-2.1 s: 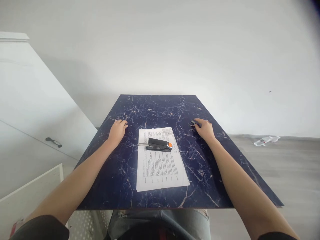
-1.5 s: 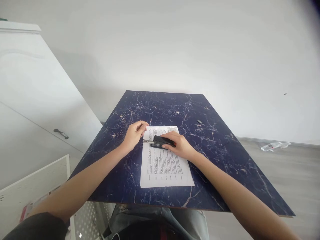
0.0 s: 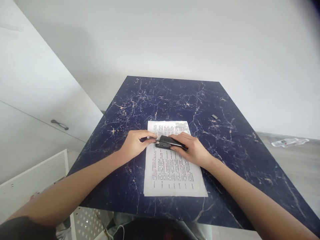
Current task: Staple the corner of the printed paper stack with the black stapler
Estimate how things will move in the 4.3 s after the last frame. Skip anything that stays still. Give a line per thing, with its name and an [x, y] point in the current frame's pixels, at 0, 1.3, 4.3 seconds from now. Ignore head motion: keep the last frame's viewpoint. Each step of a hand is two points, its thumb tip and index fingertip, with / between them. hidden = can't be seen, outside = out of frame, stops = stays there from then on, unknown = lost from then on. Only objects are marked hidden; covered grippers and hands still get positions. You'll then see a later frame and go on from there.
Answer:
black stapler with orange button: [170, 143] [172, 144] [293, 195]
left hand: [156, 139]/[158, 138] [148, 143]/[157, 138] [127, 109]/[123, 121]
right hand: [174, 147]/[168, 138] [174, 148]/[168, 138] outside

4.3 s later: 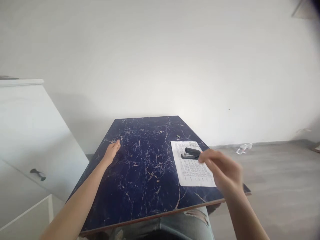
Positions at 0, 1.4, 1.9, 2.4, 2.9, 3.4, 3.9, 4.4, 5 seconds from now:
black stapler with orange button: [191, 154] [135, 164] [123, 163] [123, 163] [123, 163] [123, 163] [123, 163] [123, 163] [136, 163]
printed paper stack: [193, 164] [133, 178] [119, 177] [119, 177] [119, 177] [119, 177] [119, 177] [119, 177] [137, 176]
small strip of metal staples: [177, 137] [177, 137] [158, 134] [167, 139] [116, 140] [114, 147] stops
right hand: [207, 168]/[202, 163] [136, 168]/[139, 165] [156, 137]/[157, 135] [167, 139]/[167, 139] [121, 140]/[121, 138] [160, 140]/[157, 139] [166, 142]/[162, 140] [138, 153]/[136, 148] [137, 167]/[135, 163]

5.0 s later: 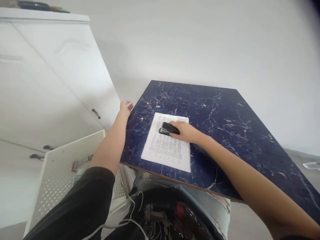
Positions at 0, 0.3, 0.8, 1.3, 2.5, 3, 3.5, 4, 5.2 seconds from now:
black stapler with orange button: [170, 129] [196, 137] [195, 138] [228, 124] [223, 127] [216, 126] [214, 125] [213, 126] [211, 128]
printed paper stack: [169, 141] [196, 151] [198, 151] [194, 149] [192, 151] [192, 147] [192, 144] [192, 143] [192, 139]
right hand: [171, 134]/[169, 129] [195, 142]/[190, 136] [192, 140]/[188, 134] [224, 125]/[223, 121] [222, 128]/[215, 126] [216, 128]/[207, 120] [215, 127]/[206, 121] [215, 127]/[206, 122] [214, 128]/[206, 126]

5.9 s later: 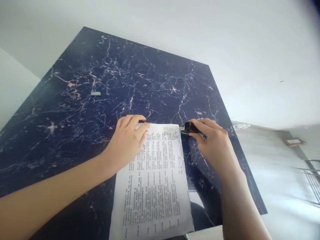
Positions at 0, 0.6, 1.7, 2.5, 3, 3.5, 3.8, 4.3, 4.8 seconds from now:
black stapler with orange button: [193, 128] [199, 127] [158, 140] [158, 127] [162, 131] [157, 135] [157, 135] [168, 135] [171, 133]
printed paper stack: [153, 177] [158, 170] [158, 170] [158, 170] [159, 165] [159, 174] stops
left hand: [145, 131]/[150, 129] [159, 151]/[159, 132] [132, 116]/[143, 116] [141, 134]/[148, 119] [157, 146]/[144, 118] [131, 116]/[141, 111] [115, 107]/[135, 108] [128, 111]/[142, 108] [132, 112]/[138, 117]
right hand: [196, 132]/[187, 125] [206, 134]/[200, 124] [165, 144]/[159, 132] [165, 133]/[165, 125] [171, 139]/[168, 131] [174, 129]/[165, 125] [172, 134]/[166, 127] [182, 144]/[179, 143] [189, 143]/[188, 140]

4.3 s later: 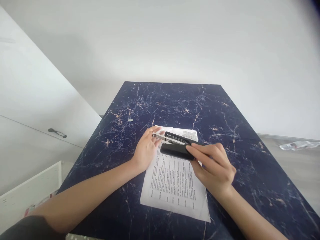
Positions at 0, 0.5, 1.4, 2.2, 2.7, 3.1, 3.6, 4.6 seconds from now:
black stapler with orange button: [179, 145] [181, 144] [174, 150] stops
small strip of metal staples: hidden hidden hidden [177, 161] [222, 132] [222, 130] stops
left hand: [152, 129]/[161, 127] [154, 130]/[158, 134] [171, 173]/[182, 166] [173, 168]/[179, 169] [123, 115]/[129, 113] [128, 119]/[139, 115] [135, 127]/[146, 132] [135, 125]/[138, 121]
right hand: [193, 153]/[186, 149] [199, 153]/[192, 148] [180, 179]/[169, 180] [181, 167]/[178, 168] [223, 131]/[225, 134] [224, 130]/[226, 130] [249, 134]/[231, 149] [228, 149]/[202, 134]

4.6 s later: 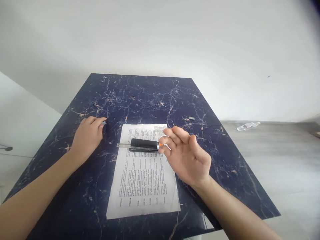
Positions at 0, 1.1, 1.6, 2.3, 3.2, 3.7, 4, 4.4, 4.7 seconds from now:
small strip of metal staples: [103, 123] [104, 124] [104, 123] [111, 125] [100, 142] [99, 141] hidden hidden hidden
left hand: [103, 125]/[108, 119] [103, 124]/[107, 121] [104, 125]/[108, 121] [114, 128]/[115, 124] [106, 142]/[106, 141] [106, 140]/[108, 139] [113, 134]/[115, 131] [117, 137]/[128, 130] [119, 139]/[131, 132]
right hand: [189, 137]/[165, 126] [198, 148]/[179, 131] [198, 148]/[182, 132] [197, 149]/[182, 133] [178, 163]/[180, 144] [178, 163]/[178, 144] [172, 159]/[170, 144] [161, 152]/[160, 149] [161, 150]/[161, 147]

